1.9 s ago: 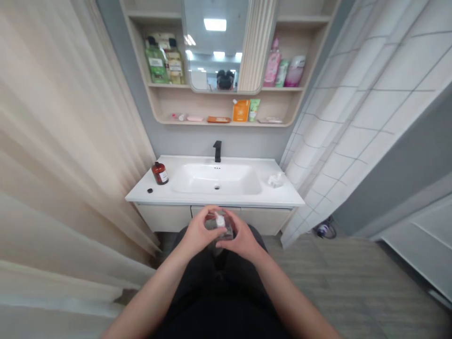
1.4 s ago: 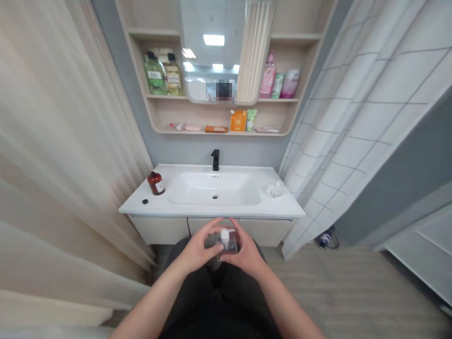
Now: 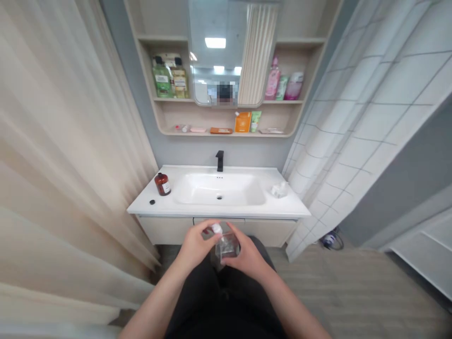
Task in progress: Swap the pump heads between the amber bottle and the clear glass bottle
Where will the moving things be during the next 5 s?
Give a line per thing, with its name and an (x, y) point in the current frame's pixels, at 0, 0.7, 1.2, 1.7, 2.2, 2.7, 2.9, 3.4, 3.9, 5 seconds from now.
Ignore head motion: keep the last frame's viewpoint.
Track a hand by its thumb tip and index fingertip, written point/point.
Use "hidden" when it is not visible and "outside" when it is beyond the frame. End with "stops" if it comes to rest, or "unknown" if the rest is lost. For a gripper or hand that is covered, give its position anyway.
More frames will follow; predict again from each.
clear square glass bottle: (228, 246) (233, 246) (236, 240) (253, 232) (256, 223) (254, 216) (245, 200) (227, 190) (226, 194) (225, 194)
white pump head: (217, 229) (216, 233) (178, 217) (139, 197) (144, 190) (149, 196) stops
amber bottle with white label: (162, 185) (162, 185) (162, 185) (162, 185) (162, 185) (167, 181) (185, 179) (211, 183) (214, 188) (214, 188)
left hand: (220, 235)/(220, 224) (220, 238)/(217, 233) (183, 218)/(174, 218) (142, 201)/(138, 199) (152, 188)/(144, 182) (175, 182)/(162, 179) (191, 180)/(182, 175) (215, 191)/(210, 181) (215, 196)/(215, 185) (213, 192)/(217, 184)
right hand: (223, 263)/(226, 223) (228, 262)/(227, 226) (231, 251)/(234, 223) (248, 239)/(252, 220) (251, 227)/(257, 209) (249, 219)/(256, 204) (239, 204)/(246, 194) (224, 196)/(228, 188) (223, 200)/(227, 191) (222, 201)/(225, 191)

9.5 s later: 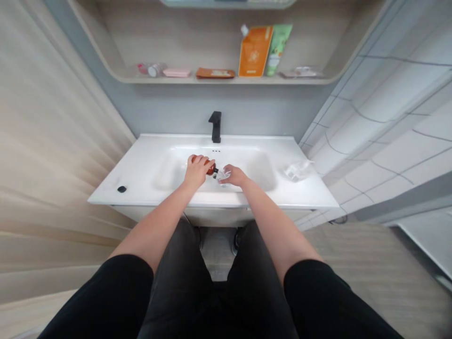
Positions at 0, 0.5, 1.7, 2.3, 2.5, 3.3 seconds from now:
clear square glass bottle: (223, 175) (223, 175) (223, 176) (225, 171) (225, 169) (228, 166)
amber bottle with white label: (206, 167) (205, 165) (205, 161) (208, 151) (210, 148) (217, 137)
left hand: (206, 168)/(216, 163) (207, 168)/(216, 163) (208, 166)/(217, 161) (213, 159)/(223, 155) (215, 157)/(225, 153) (223, 152)/(233, 151)
right hand: (219, 183)/(223, 172) (220, 183)/(224, 173) (219, 183)/(223, 170) (219, 176)/(225, 164) (220, 175)/(226, 163) (221, 171)/(228, 158)

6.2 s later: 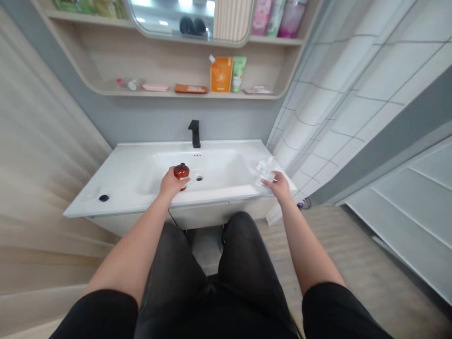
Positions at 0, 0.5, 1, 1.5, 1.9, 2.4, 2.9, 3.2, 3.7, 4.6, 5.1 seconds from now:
amber bottle with white label: (182, 174) (181, 174) (190, 174) (192, 175) (192, 175) (196, 171) (195, 174) (196, 176) (196, 174) (196, 175) (251, 173)
small black cap: (104, 198) (104, 198) (104, 198) (132, 186) (153, 177) (178, 167) (185, 169) (187, 172) (187, 170) (185, 171) (264, 158)
left hand: (189, 179)/(179, 169) (189, 178)/(179, 167) (193, 181)/(187, 166) (132, 188)/(130, 178) (108, 199)/(111, 195) (178, 164)/(178, 163) (186, 168)/(182, 170) (187, 171)/(185, 170) (186, 171)/(184, 165) (187, 168)/(183, 166) (203, 179)/(200, 181)
right hand: (261, 178)/(271, 173) (226, 191)/(224, 186) (189, 186)/(190, 171) (193, 187)/(192, 171) (193, 187)/(193, 171) (194, 183)/(198, 170) (195, 185)/(198, 171) (197, 185)/(199, 172) (196, 186)/(199, 172) (195, 186)/(197, 171) (244, 179)/(253, 165)

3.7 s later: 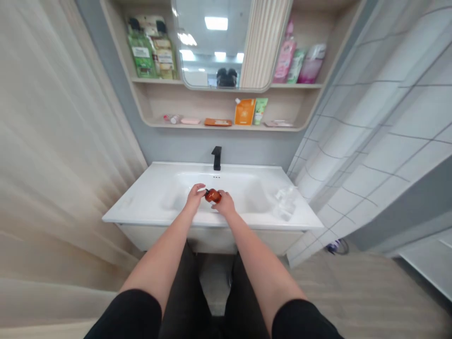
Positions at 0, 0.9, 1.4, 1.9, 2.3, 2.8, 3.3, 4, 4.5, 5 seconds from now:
white pump head: (130, 202) (130, 202) (130, 202) (130, 202) (130, 202) (130, 202) (130, 202) (130, 202) (163, 200) (197, 197)
amber bottle with white label: (213, 196) (213, 197) (269, 203) (299, 205) (317, 206) stops
small black cap: (206, 191) (204, 193) (283, 190) (309, 194) (324, 196) stops
left hand: (205, 192)/(204, 186) (206, 189)/(203, 187) (220, 201)/(216, 203) (219, 205)/(216, 208) (217, 206)/(215, 208) (215, 206)/(216, 208) (215, 206)/(216, 208) (166, 192)/(164, 185) unknown
right hand: (212, 207)/(217, 194) (212, 207)/(215, 193) (261, 208)/(271, 195) unknown

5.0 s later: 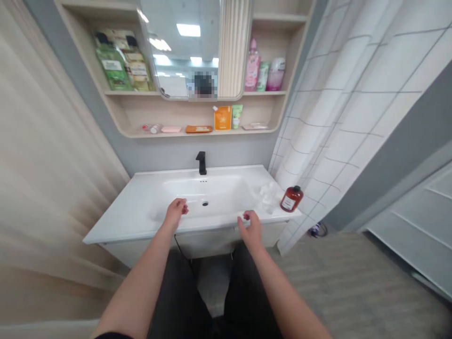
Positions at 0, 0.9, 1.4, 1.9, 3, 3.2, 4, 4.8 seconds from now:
clear square glass bottle: (269, 203) (268, 201) (222, 199) (210, 200) (210, 204) stops
white pump head: (186, 203) (188, 204) (188, 202) (186, 198) (207, 195) (207, 196) stops
left hand: (188, 198)/(186, 203) (189, 200)/(187, 204) (188, 198)/(187, 204) (186, 194)/(185, 200) (209, 197)/(205, 198) (208, 200)/(212, 195) (207, 200)/(201, 187) (208, 200)/(204, 188)
right hand: (241, 216)/(242, 214) (262, 208)/(274, 203) (220, 205)/(227, 196) (208, 208)/(213, 198) (206, 211)/(211, 200) stops

